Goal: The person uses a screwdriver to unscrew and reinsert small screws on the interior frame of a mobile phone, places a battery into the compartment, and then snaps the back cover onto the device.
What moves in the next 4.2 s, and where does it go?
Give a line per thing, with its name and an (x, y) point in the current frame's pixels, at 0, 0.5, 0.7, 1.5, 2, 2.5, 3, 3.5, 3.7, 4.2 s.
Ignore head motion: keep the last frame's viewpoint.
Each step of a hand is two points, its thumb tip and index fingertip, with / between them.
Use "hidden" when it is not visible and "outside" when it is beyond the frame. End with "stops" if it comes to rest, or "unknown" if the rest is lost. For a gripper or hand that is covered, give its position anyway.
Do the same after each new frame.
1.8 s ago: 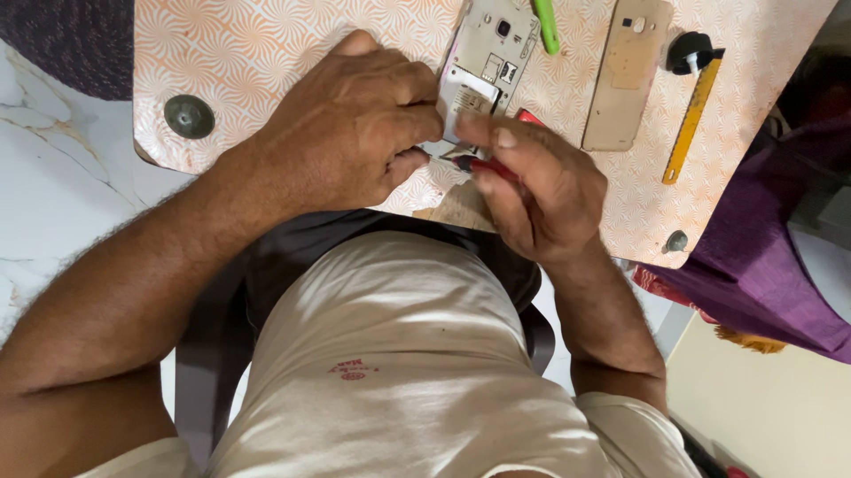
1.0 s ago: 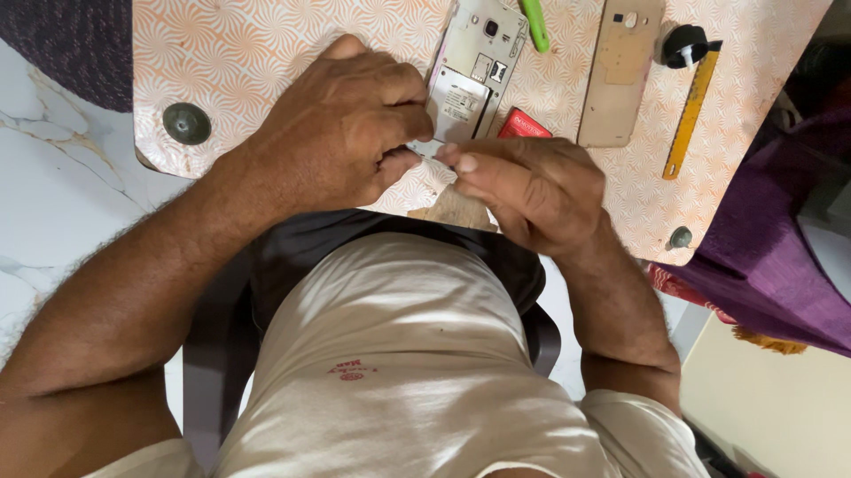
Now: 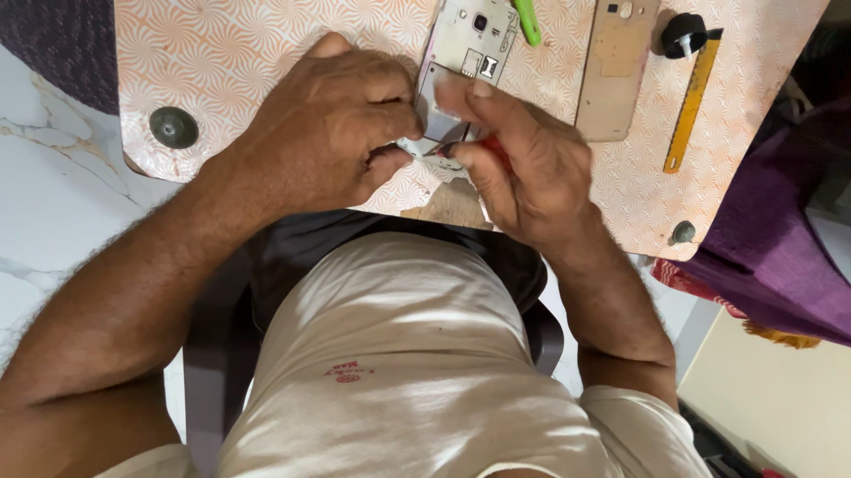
red precision screwdriver: (476, 147) (471, 148) (459, 160) (472, 152) (480, 147) (643, 110) (702, 115) (721, 166) (709, 163) (677, 125)
right hand: (440, 161)/(467, 101) (440, 159)/(469, 106) (446, 150)/(471, 104) (431, 165)/(450, 123) (456, 149)/(479, 107) (617, 116)/(719, 81) (702, 101)/(794, 80) (717, 154)/(807, 144) (695, 153)/(776, 137) (657, 117)/(735, 96)

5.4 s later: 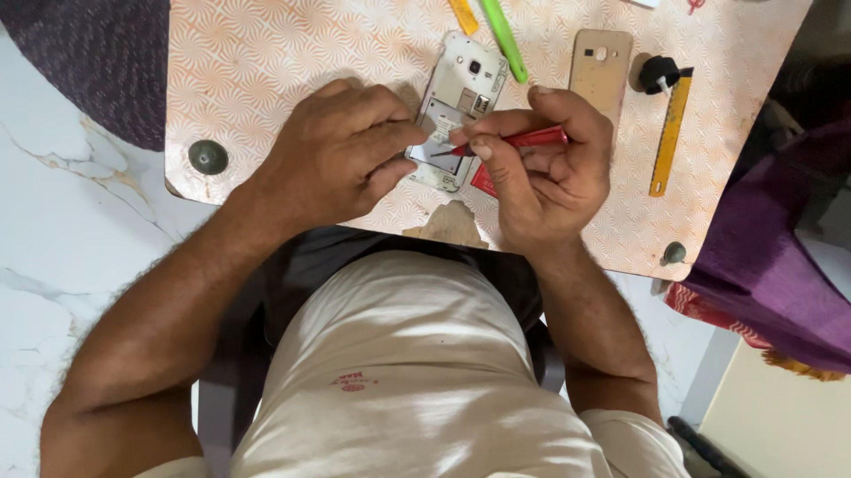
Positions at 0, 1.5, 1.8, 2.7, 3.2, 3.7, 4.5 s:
red precision screwdriver: (503, 143) (482, 146) (476, 146) (472, 146) (477, 149) (473, 146) (468, 144)
left hand: (413, 169)/(420, 140) (407, 158)/(403, 159) (409, 157)/(399, 161) (402, 161)/(393, 159) stops
right hand: (493, 138)/(541, 90) (470, 143)/(515, 96) (464, 146)/(508, 98) (456, 147)/(505, 99) (463, 147)/(514, 103) (460, 144)/(510, 98) (454, 143)/(503, 97)

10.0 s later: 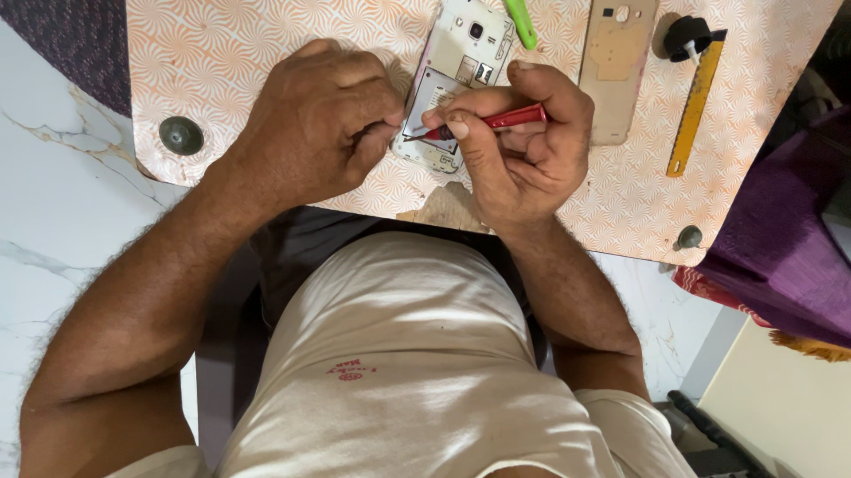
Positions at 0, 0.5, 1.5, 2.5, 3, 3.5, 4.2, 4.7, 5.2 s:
red precision screwdriver: (480, 125) (548, 142) (557, 118) (495, 159) (552, 120) (563, 112) (510, 156) (500, 139) (485, 136)
left hand: (393, 127)/(388, 126) (394, 121)/(383, 127) (396, 122)/(382, 129) (395, 122)/(382, 127) (399, 126)/(386, 125) (395, 127)/(386, 124) (396, 134)/(389, 123) (403, 170)/(397, 143) (400, 160)/(395, 144)
right hand: (464, 115)/(520, 67) (534, 121)/(613, 82) (543, 104)/(614, 65) (477, 161)/(519, 127) (555, 103)/(585, 47) (574, 91)/(604, 46) (496, 149)/(544, 114) (505, 146)/(569, 86) (486, 140)/(545, 84)

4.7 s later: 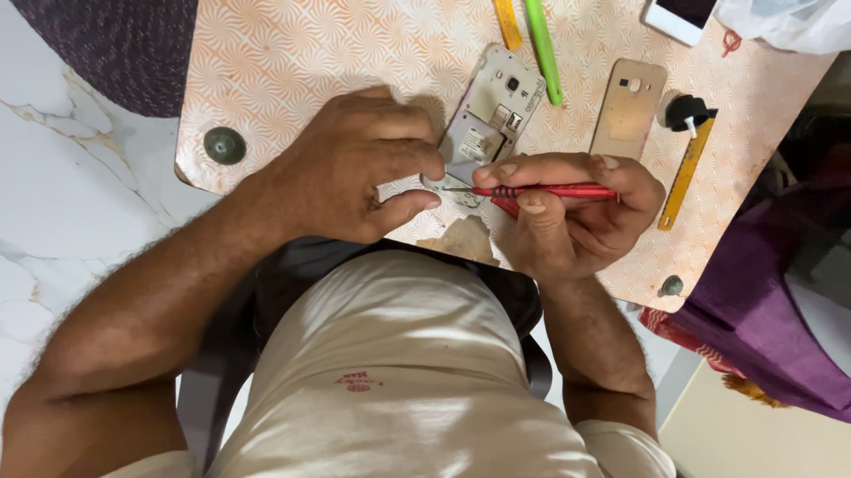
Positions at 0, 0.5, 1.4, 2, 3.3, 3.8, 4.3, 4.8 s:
red precision screwdriver: (535, 191) (521, 187) (518, 181) (516, 178) (513, 178) (509, 175) (536, 205) (524, 210)
left hand: (431, 206)/(431, 181) (431, 197)/(430, 182) (424, 189)/(411, 191) (423, 188)/(413, 190) (422, 186)/(406, 189) (425, 187)/(415, 185) (425, 195)/(429, 171) (422, 186)/(424, 172)
right hand: (537, 198)/(606, 155) (521, 190)/(584, 150) (515, 186)/(578, 141) (512, 182)/(575, 138) (510, 175)/(569, 137) (509, 171)/(566, 132) (529, 198)/(585, 175) (517, 202)/(557, 187)

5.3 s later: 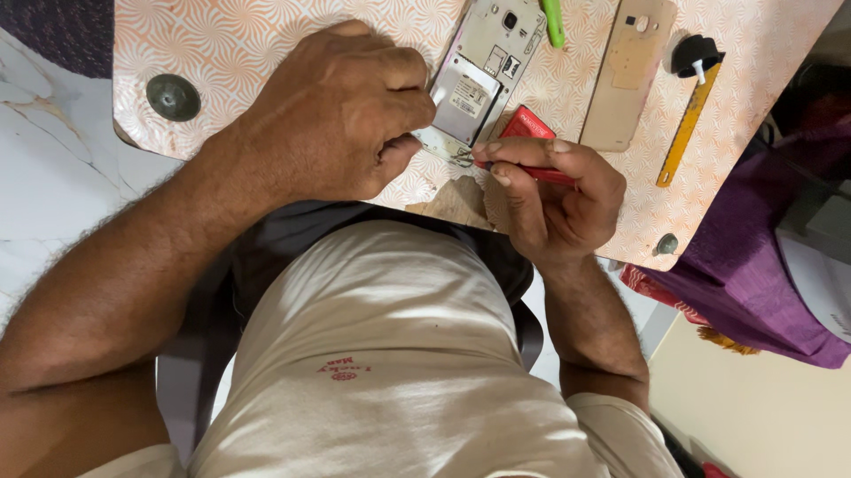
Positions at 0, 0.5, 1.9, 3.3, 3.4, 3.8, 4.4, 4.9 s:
red precision screwdriver: (523, 171) (518, 167) (508, 167) (511, 169) (510, 166) (485, 174) (505, 170) (505, 166)
right hand: (507, 164)/(558, 144) (504, 163)/(553, 141) (494, 167)/(549, 128) (496, 174)/(531, 132) (503, 168)/(528, 129) (489, 176)/(516, 138) (496, 176)/(523, 140) (495, 172)/(530, 127)

